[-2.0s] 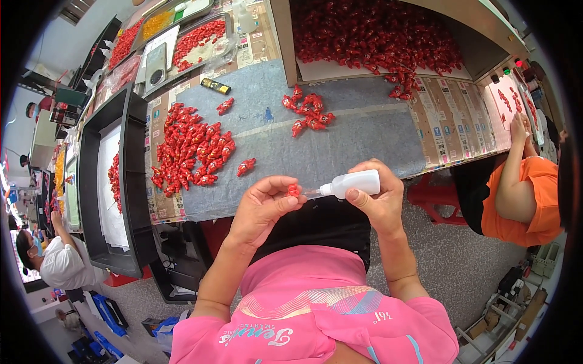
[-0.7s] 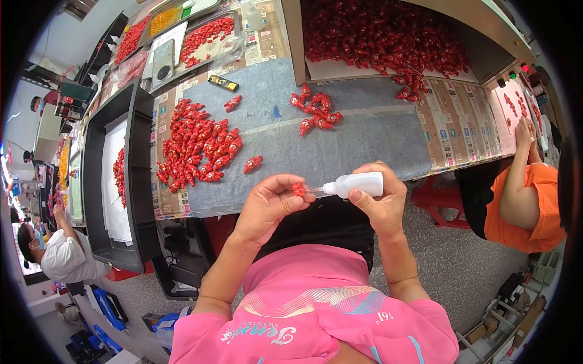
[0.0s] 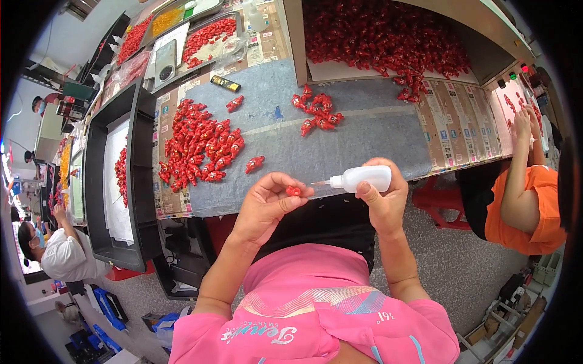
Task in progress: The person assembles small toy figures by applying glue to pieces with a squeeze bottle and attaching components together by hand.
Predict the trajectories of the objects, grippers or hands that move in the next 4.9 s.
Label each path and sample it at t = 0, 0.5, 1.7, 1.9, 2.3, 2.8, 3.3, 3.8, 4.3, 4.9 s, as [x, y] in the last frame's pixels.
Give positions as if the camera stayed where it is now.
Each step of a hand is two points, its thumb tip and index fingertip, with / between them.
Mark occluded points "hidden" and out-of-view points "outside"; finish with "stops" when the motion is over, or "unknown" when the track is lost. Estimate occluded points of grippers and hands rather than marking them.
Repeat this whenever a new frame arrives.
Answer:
white squeeze glue bottle: [364, 179] [353, 184] [346, 169] [324, 160] [321, 155] stops
small red toy figure: [293, 191] [282, 188] [285, 184] [281, 187] [284, 190] [285, 195] [296, 196] [307, 200] [312, 201] [313, 205]
tiny red toy part: hidden hidden hidden hidden hidden hidden [333, 161] [315, 199] stops
left hand: [300, 201]/[295, 185] [292, 195]/[280, 186] [290, 195]/[282, 182] [284, 195]/[281, 182] [285, 199]/[283, 186] [287, 203]/[284, 189] [298, 205]/[292, 190] [309, 207]/[300, 196] [308, 206]/[306, 199] [308, 207]/[307, 205]
right hand: [356, 186]/[364, 169] [343, 191]/[351, 172] [334, 180]/[342, 160] [322, 173]/[327, 149] [355, 123]/[346, 102] [333, 62]/[327, 57] [338, 162]/[336, 156] [323, 208]/[322, 199] [324, 205]/[322, 198] [322, 208]/[320, 203]

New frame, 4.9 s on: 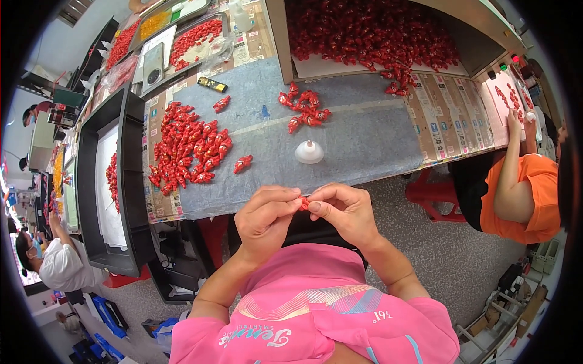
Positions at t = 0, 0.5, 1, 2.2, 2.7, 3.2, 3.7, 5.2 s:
white squeeze glue bottle: [310, 152] [310, 152] [310, 152] [310, 152] [310, 152] [310, 152] [321, 152] [358, 179]
small red toy figure: [302, 203] [302, 205] [301, 199] [301, 204] [258, 181] [232, 150] hidden [228, 150]
small red toy figure: [294, 124] [294, 124] [294, 124] [294, 124] [294, 124] [294, 124] [294, 124] [293, 181]
small red toy figure: [242, 164] [242, 164] [242, 164] [242, 164] [242, 164] [235, 141] hidden [233, 138]
left hand: [298, 205]/[297, 203] [298, 207]/[296, 205] [296, 207]/[295, 201] [296, 210]/[289, 198] [259, 187]/[250, 181] [235, 159]/[226, 153] [271, 153]/[267, 141] [287, 187]/[294, 170]
right hand: [312, 206]/[310, 200] [312, 208]/[309, 204] [311, 206]/[308, 200] [314, 206]/[311, 202] [332, 178]/[330, 174] [327, 165]/[331, 152] [315, 164]/[321, 139] [351, 189]/[358, 167]

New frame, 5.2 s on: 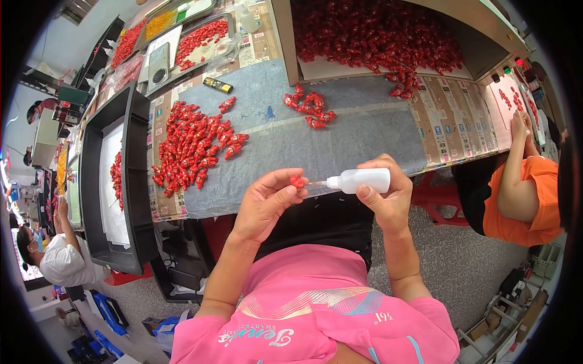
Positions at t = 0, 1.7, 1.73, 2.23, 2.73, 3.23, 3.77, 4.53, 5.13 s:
white squeeze glue bottle: [363, 181] [357, 183] [357, 183] [355, 181] [355, 179] [320, 151] [307, 146] stops
small red toy figure: [298, 182] [297, 185] [297, 185] [297, 186] [296, 184] [275, 184] [277, 191] [283, 193] [304, 200]
tiny red toy part: hidden hidden hidden hidden hidden hidden hidden [327, 77] [311, 195]
left hand: [292, 188]/[299, 171] [297, 192]/[295, 179] [297, 193]/[295, 179] [298, 192]/[296, 178] [297, 191]/[296, 179] [274, 194]/[270, 179] [267, 195]/[270, 184] [274, 198]/[276, 189] [297, 207]/[296, 192]
right hand: [355, 191]/[362, 169] [351, 190]/[357, 174] [351, 190]/[356, 174] [348, 188]/[354, 171] [349, 186]/[355, 170] [314, 161]/[320, 142] [346, 77]/[340, 68] [334, 78]/[329, 72] [321, 202]/[321, 196]

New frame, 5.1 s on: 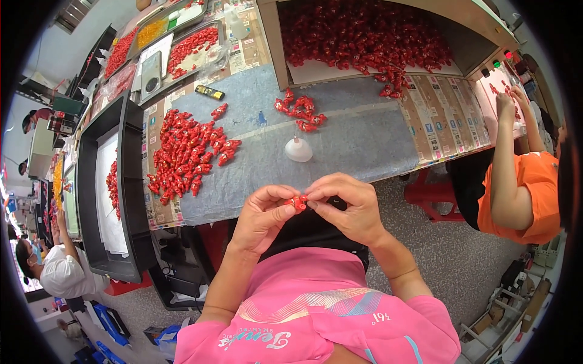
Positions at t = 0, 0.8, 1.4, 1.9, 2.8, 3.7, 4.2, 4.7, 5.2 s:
white squeeze glue bottle: [299, 149] [299, 149] [299, 149] [299, 149] [299, 149] [299, 149] [335, 171] [345, 172] [342, 173]
small red toy figure: [297, 203] [304, 206] [304, 206] [301, 207] [243, 168] stops
small red toy figure: [318, 119] [318, 119] [318, 119] [318, 119] [333, 129] [277, 195] [278, 188] [284, 190] [285, 192]
left hand: [291, 210]/[289, 196] [297, 215]/[295, 199] [297, 215]/[294, 204] [295, 217]/[291, 205] [247, 180]/[243, 171] [279, 206]/[283, 191] [278, 197]/[278, 179] [282, 197]/[285, 180] [283, 198]/[286, 181]
right hand: [315, 204]/[314, 198] [319, 211]/[321, 210] [319, 209]/[315, 199] [311, 208]/[310, 201] [340, 136]/[341, 125] [307, 162]/[315, 136] [325, 187]/[330, 154] [338, 185]/[342, 165] [335, 182]/[341, 164]

